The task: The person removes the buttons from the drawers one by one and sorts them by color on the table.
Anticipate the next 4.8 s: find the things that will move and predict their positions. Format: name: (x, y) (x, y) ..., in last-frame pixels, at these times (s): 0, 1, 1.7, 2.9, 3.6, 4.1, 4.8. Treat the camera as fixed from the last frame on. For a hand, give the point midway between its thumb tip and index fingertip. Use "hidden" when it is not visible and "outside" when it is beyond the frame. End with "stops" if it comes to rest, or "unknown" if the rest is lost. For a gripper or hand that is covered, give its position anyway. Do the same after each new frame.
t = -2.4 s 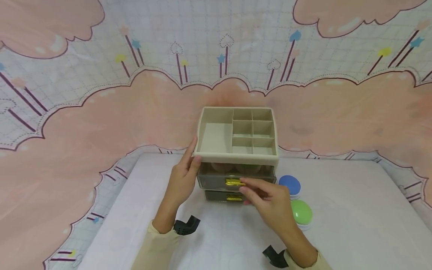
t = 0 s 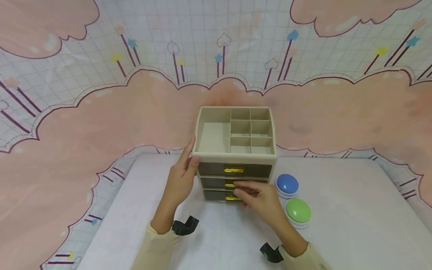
smoky transparent drawer with gold handle: (232, 184) (231, 187) (231, 191) (232, 207) (232, 209) (230, 212) (230, 212)
right hand: (229, 188) (227, 191) (226, 198) (227, 223) (227, 228) (230, 235) (243, 193)

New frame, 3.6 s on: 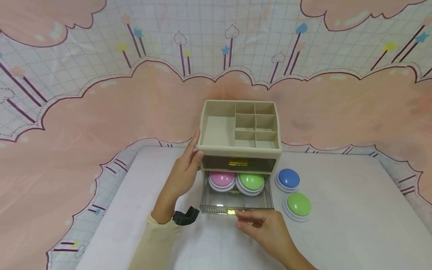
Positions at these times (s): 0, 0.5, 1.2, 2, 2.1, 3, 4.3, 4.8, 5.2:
green dome button with white base: (251, 182) (251, 182) (250, 184) (250, 190) (249, 192) (248, 192) (291, 189) (319, 191) (332, 196)
right hand: (230, 220) (235, 227) (247, 186) (244, 193) (243, 195) (239, 194) (284, 189) (312, 190) (326, 194)

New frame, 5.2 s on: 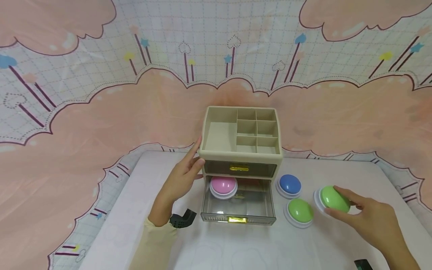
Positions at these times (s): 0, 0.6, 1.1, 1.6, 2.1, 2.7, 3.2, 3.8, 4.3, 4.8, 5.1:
green dome button with white base: (333, 200) (333, 208) (329, 211) stops
right hand: (326, 199) (325, 206) (321, 210) (320, 210) (319, 210) (317, 207) (299, 199) (270, 192) (244, 191) (222, 194) (216, 193)

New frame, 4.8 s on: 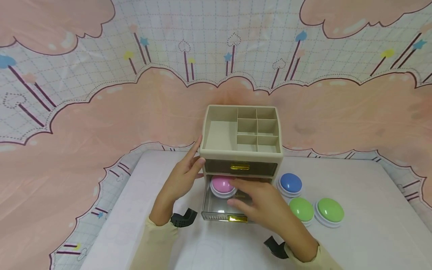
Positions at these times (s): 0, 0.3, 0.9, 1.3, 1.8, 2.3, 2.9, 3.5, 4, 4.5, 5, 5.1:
pink dome button with white base: (223, 185) (223, 185) (221, 186) (222, 188) (223, 195) (223, 197) (233, 194) (266, 195) (300, 202) (315, 213) (316, 229) (317, 232)
right hand: (223, 193) (217, 192) (211, 188) (213, 191) (214, 196) (214, 197) (222, 194) (257, 195) (292, 202) (306, 212) (305, 227) (306, 230)

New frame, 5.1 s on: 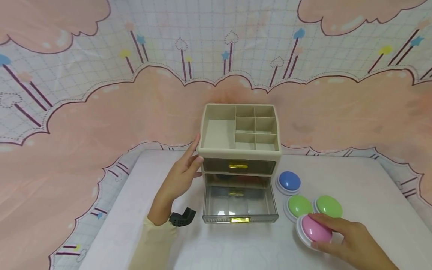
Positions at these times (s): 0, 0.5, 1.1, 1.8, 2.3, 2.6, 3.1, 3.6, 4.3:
pink dome button with white base: (315, 230) (315, 240) stops
right hand: (305, 228) (303, 239) (300, 240) (299, 241) (300, 241) (301, 242) (301, 233) (285, 218) (259, 218)

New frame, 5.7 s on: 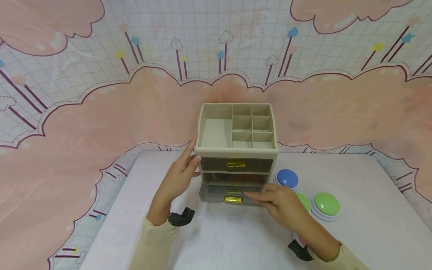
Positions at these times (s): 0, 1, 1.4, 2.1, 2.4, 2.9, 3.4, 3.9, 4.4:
smoky transparent drawer with gold handle: (234, 192) (234, 186) (234, 186) (233, 185) (233, 185) (232, 180) stops
right hand: (247, 197) (247, 187) (233, 196) (230, 190) (230, 189) (230, 183) (231, 182) (232, 197) (230, 195)

